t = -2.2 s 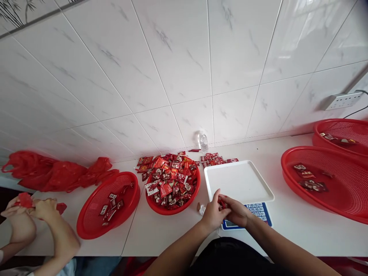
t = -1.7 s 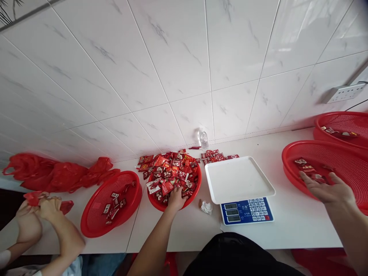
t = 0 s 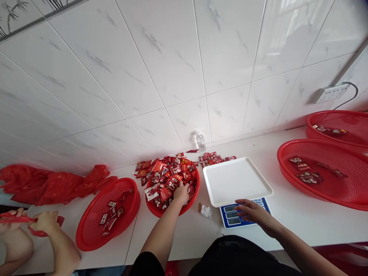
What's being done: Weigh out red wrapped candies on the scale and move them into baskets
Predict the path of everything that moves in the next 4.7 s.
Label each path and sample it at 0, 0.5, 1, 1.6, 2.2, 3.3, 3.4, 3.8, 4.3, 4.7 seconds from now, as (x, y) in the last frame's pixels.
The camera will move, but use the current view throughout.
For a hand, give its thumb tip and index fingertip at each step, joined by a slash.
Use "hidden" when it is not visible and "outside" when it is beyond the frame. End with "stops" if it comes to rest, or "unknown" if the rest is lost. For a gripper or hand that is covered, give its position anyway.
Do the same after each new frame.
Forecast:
bunch of red wrapped candies: hidden (180, 178) (228, 185) stops
orange-red wrapped candies: hidden hidden hidden hidden (180, 182) (217, 178) (222, 180) (218, 180) stops
left hand: (187, 195)/(189, 186) (184, 181)/(182, 175) (226, 179)/(222, 175) (189, 197)/(183, 186) (184, 192)/(183, 188) (212, 185)/(209, 181) (214, 188)/(212, 180) (206, 188)/(207, 184) (188, 189)/(186, 183) (189, 185)/(189, 186)
right hand: (238, 204)/(235, 203) (241, 204)/(237, 202) (247, 200)/(243, 198) (237, 202)/(233, 200) (240, 204)/(236, 202) (238, 201)/(235, 199) (240, 201)/(236, 199) (239, 201)/(235, 198) (237, 204)/(234, 201) (239, 204)/(235, 201)

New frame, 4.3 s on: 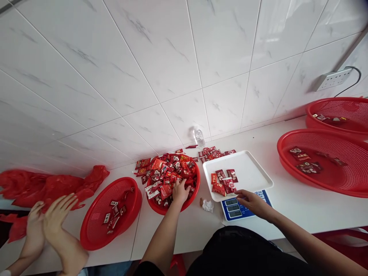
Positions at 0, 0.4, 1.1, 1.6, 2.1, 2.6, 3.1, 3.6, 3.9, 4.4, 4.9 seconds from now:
large plain red packet: hidden hidden hidden hidden hidden hidden (187, 179) (186, 183) (211, 191) (216, 192) (211, 195)
left hand: (189, 186)/(186, 180) (189, 182)/(189, 182) (217, 185)/(217, 178) (195, 185)/(197, 182) (182, 192)/(182, 188) (187, 188)/(187, 181) (180, 183)/(181, 182) (182, 180)/(180, 178) (208, 185)/(208, 181) (213, 188)/(212, 181) (206, 189)/(205, 185)
right hand: (237, 198)/(234, 195) (239, 198)/(236, 195) (235, 193)/(230, 187) (227, 185)/(226, 174) (219, 193)/(216, 178) (218, 200)/(210, 188) (232, 188)/(228, 178) (238, 186)/(230, 178) (238, 185)/(232, 178) (228, 193)/(225, 181) (232, 186)/(226, 179)

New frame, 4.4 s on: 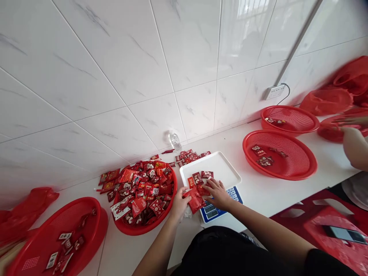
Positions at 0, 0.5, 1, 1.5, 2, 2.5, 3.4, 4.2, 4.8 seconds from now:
large plain red packet: (194, 200) (189, 205) (190, 212) (188, 216) (189, 215) (188, 217) (210, 195) (209, 195) (204, 201)
bunch of red wrapped candies: (203, 179) (203, 179) (201, 183) (198, 184) (201, 178) (190, 188) (197, 191) (194, 190) (194, 194)
orange-red wrapped candies: (191, 182) (191, 182) (191, 182) (192, 187) (192, 183) (188, 189) hidden hidden hidden
left hand: (191, 196)/(189, 189) (183, 199)/(182, 195) (185, 205)/(188, 201) (183, 210)/(185, 206) (184, 209)/(186, 205) (183, 210)/(185, 207) (191, 182)/(193, 179) (189, 181)/(194, 180) (192, 181)/(202, 182)
right hand: (205, 199)/(202, 187) (209, 191)/(203, 184) (207, 189)/(202, 179) (195, 191)/(192, 183) (200, 175)/(197, 172) (193, 189)/(188, 186) (199, 188)/(195, 185) (196, 183)/(194, 180) (195, 177)/(190, 173)

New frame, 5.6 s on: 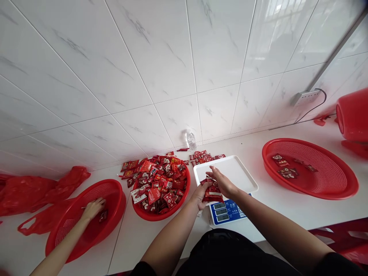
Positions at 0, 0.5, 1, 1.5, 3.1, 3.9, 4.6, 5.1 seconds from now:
large plain red packet: (213, 198) (208, 194) (209, 194) (216, 183) (230, 207) (218, 191) (219, 189) (219, 188)
bunch of red wrapped candies: (212, 188) (207, 187) (207, 189) (203, 188) hidden (102, 207) stops
bunch of red wrapped candies: hidden hidden hidden hidden hidden (165, 190) (209, 184) (210, 186)
left hand: (212, 182)/(213, 181) (204, 182)/(207, 180) (204, 183)/(209, 182) (202, 181)/(205, 178) unknown
right hand: (214, 167)/(209, 166) (216, 174)/(213, 172) (213, 182)/(214, 184) (219, 177)/(219, 178) (233, 198)/(231, 198) (226, 191)/(227, 184) (226, 193)/(224, 185) (220, 195)/(214, 188)

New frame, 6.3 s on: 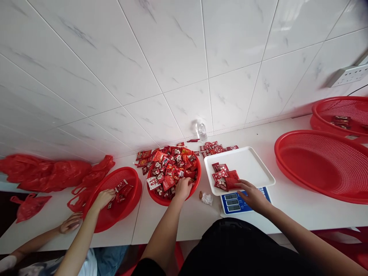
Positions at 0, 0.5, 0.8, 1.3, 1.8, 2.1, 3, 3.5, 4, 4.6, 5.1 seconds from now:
large plain red packet: (232, 181) (233, 180) hidden hidden hidden hidden (328, 181) stops
bunch of red wrapped candies: (220, 177) (220, 177) (220, 175) (221, 174) (248, 157) (294, 154) (316, 166) stops
small red wrapped candy: (191, 181) (206, 172) hidden hidden hidden hidden hidden hidden hidden hidden hidden
dark red candy packet: (216, 167) (216, 167) (216, 167) (216, 167) (216, 167) (216, 167) (233, 173) hidden hidden hidden hidden
bunch of red wrapped candies: hidden hidden hidden hidden hidden hidden hidden (187, 177) (182, 178) (203, 174) (216, 175)
left hand: (190, 183)/(191, 181) (203, 173)/(205, 172) (212, 181)/(212, 174) (200, 193)/(200, 191) (198, 187)/(198, 184) (195, 186)/(191, 181) (193, 187)/(191, 182) (193, 183)/(184, 173) (186, 182)/(180, 174) (202, 169)/(201, 166) unknown
right hand: (239, 191)/(234, 185) (239, 188)/(235, 181) (222, 190)/(220, 172) (218, 177)/(216, 173) (242, 155)/(240, 156) (287, 151)/(292, 149) (238, 175)/(231, 175) (280, 171)/(281, 164) (265, 177)/(263, 171) (255, 178)/(251, 174) (242, 184)/(238, 178)

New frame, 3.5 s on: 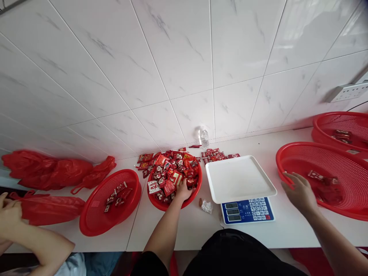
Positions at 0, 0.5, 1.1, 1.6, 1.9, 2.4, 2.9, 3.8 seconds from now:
crumpled white wrapper: (207, 206) (207, 206) (207, 206) (207, 206) (207, 206) (207, 206) (203, 208) (195, 211)
bunch of red wrapped candies: (189, 182) (183, 183) (206, 180) (218, 182) (226, 183) stops
small orange-red candy packet: hidden hidden hidden (207, 218) (207, 218) (206, 222) (228, 192) (228, 192)
left hand: (194, 188)/(185, 178) (187, 187)/(181, 179) (204, 174)/(203, 172) unknown
right hand: (282, 182)/(283, 174) (267, 186)/(265, 180) (257, 187)/(253, 183) (244, 193)/(239, 186) (238, 194)/(233, 184) (234, 196)/(230, 188) (244, 200)/(240, 191) (243, 201)/(238, 194)

